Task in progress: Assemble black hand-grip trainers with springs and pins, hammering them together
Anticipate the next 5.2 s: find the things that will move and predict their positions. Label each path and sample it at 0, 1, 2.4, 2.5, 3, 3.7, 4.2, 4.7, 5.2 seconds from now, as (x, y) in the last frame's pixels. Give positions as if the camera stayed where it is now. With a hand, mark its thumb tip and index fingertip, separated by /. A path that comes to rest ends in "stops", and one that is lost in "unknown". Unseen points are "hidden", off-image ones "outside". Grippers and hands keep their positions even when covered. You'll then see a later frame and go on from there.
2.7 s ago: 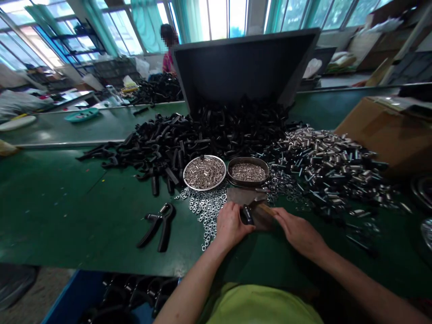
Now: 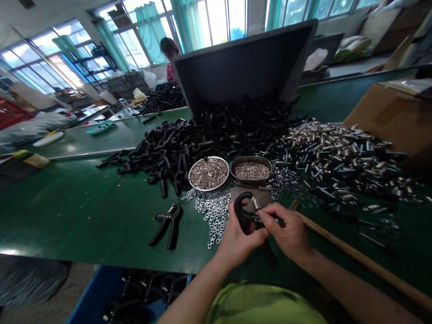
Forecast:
hammer with wooden handle: (331, 238) (331, 238) (331, 238) (331, 238) (331, 238) (304, 219) (278, 207) (260, 222) (300, 218)
black grip handle with spring and knob: (263, 236) (258, 242) (252, 229) (252, 229) (254, 230) (254, 231) (253, 230) (254, 233) (241, 218)
black curved grip handle: (240, 212) (239, 221) (235, 227) (235, 227) (235, 227) (241, 211) (237, 215) (237, 215) (240, 229)
left hand: (268, 229)/(248, 206) (259, 239)/(243, 202) (204, 175)/(204, 177) (205, 178)/(205, 181) (234, 210)/(233, 214) (248, 214)/(246, 217) (244, 221)/(240, 214) (238, 224)/(236, 222) (243, 218)/(243, 208)
right hand: (260, 211)/(259, 217) (249, 218)/(249, 221) (224, 175)/(223, 175) (232, 182)/(231, 184) (244, 199)/(240, 199) (303, 221)/(302, 217) (280, 208)/(272, 205) (264, 223)/(254, 213) (297, 219)/(296, 210)

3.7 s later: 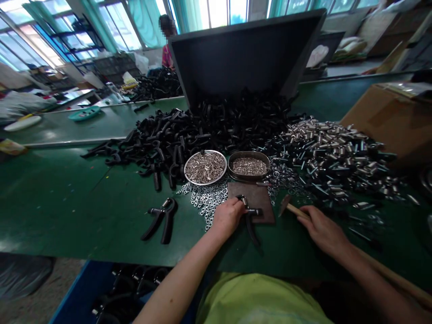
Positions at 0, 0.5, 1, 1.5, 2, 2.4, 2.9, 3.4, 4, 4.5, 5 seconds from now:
hammer with wooden handle: (302, 215) (278, 203) (261, 217) (298, 213) (300, 215) (300, 215) (300, 215) hidden hidden hidden (304, 219)
black grip handle with spring and knob: (250, 226) (249, 224) (250, 228) (238, 212) stops
black curved grip handle: (238, 205) (234, 209) (233, 209) (236, 223) (252, 209) (254, 217) stops
left hand: (245, 209)/(243, 212) (241, 215)/(238, 209) (235, 219)/(233, 217) (241, 213)/(241, 203) (259, 227)/(253, 211) (243, 174)/(243, 172) (244, 169)/(243, 168) (247, 171)/(246, 169) (247, 163)/(247, 164) (244, 192)/(243, 193) (248, 204)/(247, 206)
right hand: (299, 216)/(297, 212) (278, 204)/(270, 200) (262, 219)/(252, 208) (294, 215)/(292, 205) (258, 166)/(258, 169) (256, 164)/(258, 165) (259, 176)/(255, 176) (253, 190)/(252, 193) (251, 191)/(249, 193) (251, 192)/(249, 191) (303, 224)/(308, 219)

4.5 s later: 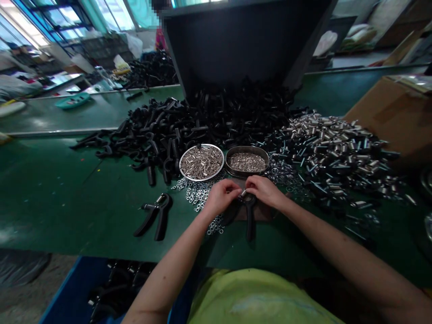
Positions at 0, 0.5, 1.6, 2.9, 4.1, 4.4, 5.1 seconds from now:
hammer with wooden handle: hidden (301, 220) (272, 195) (272, 209) (298, 214) (306, 218) (314, 224)
black grip handle with spring and knob: (233, 210) (234, 209) (233, 213) (235, 208) (204, 204) (145, 219) (148, 220)
black curved grip handle: (250, 216) (251, 215) (251, 216) (251, 218) (221, 210) (160, 220) (161, 221)
left hand: (241, 190)/(240, 192) (245, 203)/(244, 205) (244, 200)/(242, 200) (237, 213)/(235, 212) (206, 206)/(202, 205) (148, 218)/(146, 216) (208, 198)/(210, 195)
right hand: (248, 190)/(246, 189) (300, 224)/(305, 218) (277, 200)/(267, 192) (279, 218)/(265, 200) (303, 224)/(299, 207) (310, 221)/(306, 211) (236, 137)/(236, 136)

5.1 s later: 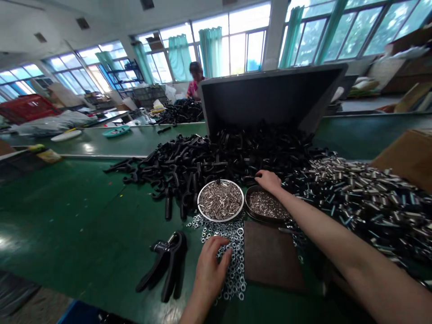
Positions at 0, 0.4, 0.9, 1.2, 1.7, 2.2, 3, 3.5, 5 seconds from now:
hammer with wooden handle: (384, 323) outside stops
black plastic grip handle: (259, 177) (249, 235) (213, 274) (194, 271) (216, 242) (220, 240) (223, 246) outside (275, 307)
silver coil spring: hidden hidden hidden (298, 198) (309, 199) (323, 225) (317, 298) outside (286, 279)
left hand: (229, 249)/(231, 245) (252, 234)/(252, 228) (227, 261)/(224, 250) (208, 262)/(207, 254) (211, 245)/(215, 236) (216, 243)/(219, 242) (222, 251)/(224, 245) outside (301, 307)/(285, 305)
right hand: (256, 176)/(256, 175) (265, 257)/(252, 250) (307, 198)/(304, 196) (299, 201)/(298, 196) (307, 202)/(308, 200) (327, 222)/(322, 222) (320, 307)/(306, 285) outside (294, 238)/(289, 239)

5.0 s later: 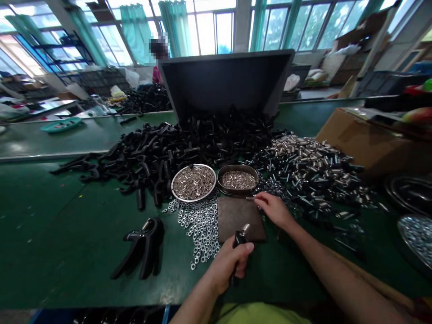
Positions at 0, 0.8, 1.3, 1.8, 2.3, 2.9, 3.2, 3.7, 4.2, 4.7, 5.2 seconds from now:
hammer with wooden handle: (334, 256) (334, 256) (334, 256) (334, 256) (334, 256) (334, 256) (334, 256) (334, 256) (298, 240) (283, 225) (272, 233)
black plastic grip handle: (237, 250) (241, 246) (238, 242) (231, 251) (235, 245) (228, 241) (226, 242) (223, 227) (228, 231) (236, 232) (236, 232)
silver coil spring: (246, 229) (243, 225) (242, 223) (224, 222) (224, 218) (219, 219) (216, 219) (225, 215) (239, 224) (244, 223) (243, 222)
adjusting bolt with black knob: hidden hidden hidden hidden (248, 225) (230, 234) (230, 233) (234, 224) hidden hidden hidden
left hand: (254, 244)/(246, 248) (237, 221)/(250, 237) (243, 228)/(246, 237) (226, 224)/(231, 233) (228, 220)/(233, 227) (226, 224)/(227, 228) (224, 225)/(224, 229) (233, 224)/(217, 219) (236, 233)/(232, 233) (242, 237)/(235, 239) (241, 236)/(236, 239)
right hand: (255, 201)/(253, 203) (245, 234)/(238, 220) (263, 186)/(259, 186) (265, 169)/(266, 168) (255, 228)/(247, 222) (237, 232)/(230, 225) (237, 233)/(231, 224) (236, 218)/(235, 220) (278, 230)/(278, 224) (288, 231)/(276, 217) (277, 237)/(263, 221)

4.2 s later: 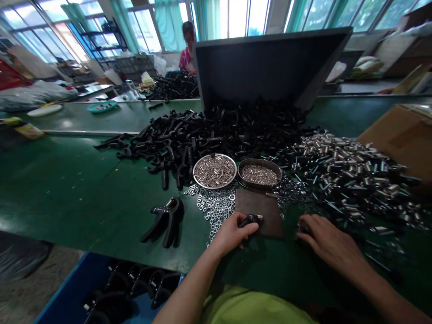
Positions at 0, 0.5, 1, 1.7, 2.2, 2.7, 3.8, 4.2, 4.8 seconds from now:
hammer with wooden handle: (324, 246) (312, 227) (301, 233) hidden hidden (325, 241) stops
black plastic grip handle: (247, 222) (255, 225) (255, 224) (253, 221) (252, 220) (252, 219) (253, 222) (244, 212) (246, 223)
silver coil spring: (259, 218) (264, 218) (263, 216) (262, 215) (262, 215) hidden (262, 215) (258, 208) (249, 198)
left hand: (256, 225)/(251, 225) (261, 230)/(253, 231) (260, 230)/(254, 231) (261, 233)/(250, 213) (259, 233)/(249, 212) (257, 233)/(250, 214) (258, 234)/(255, 208) (257, 214)/(246, 200) (238, 200)/(248, 206)
right hand: (300, 232)/(300, 226) (316, 234)/(302, 217) (302, 237)/(287, 219) (234, 179)/(231, 181) (233, 176)/(231, 178) (256, 207)/(250, 205) (263, 175)/(263, 176) (271, 170)/(268, 169) (255, 208)/(256, 209)

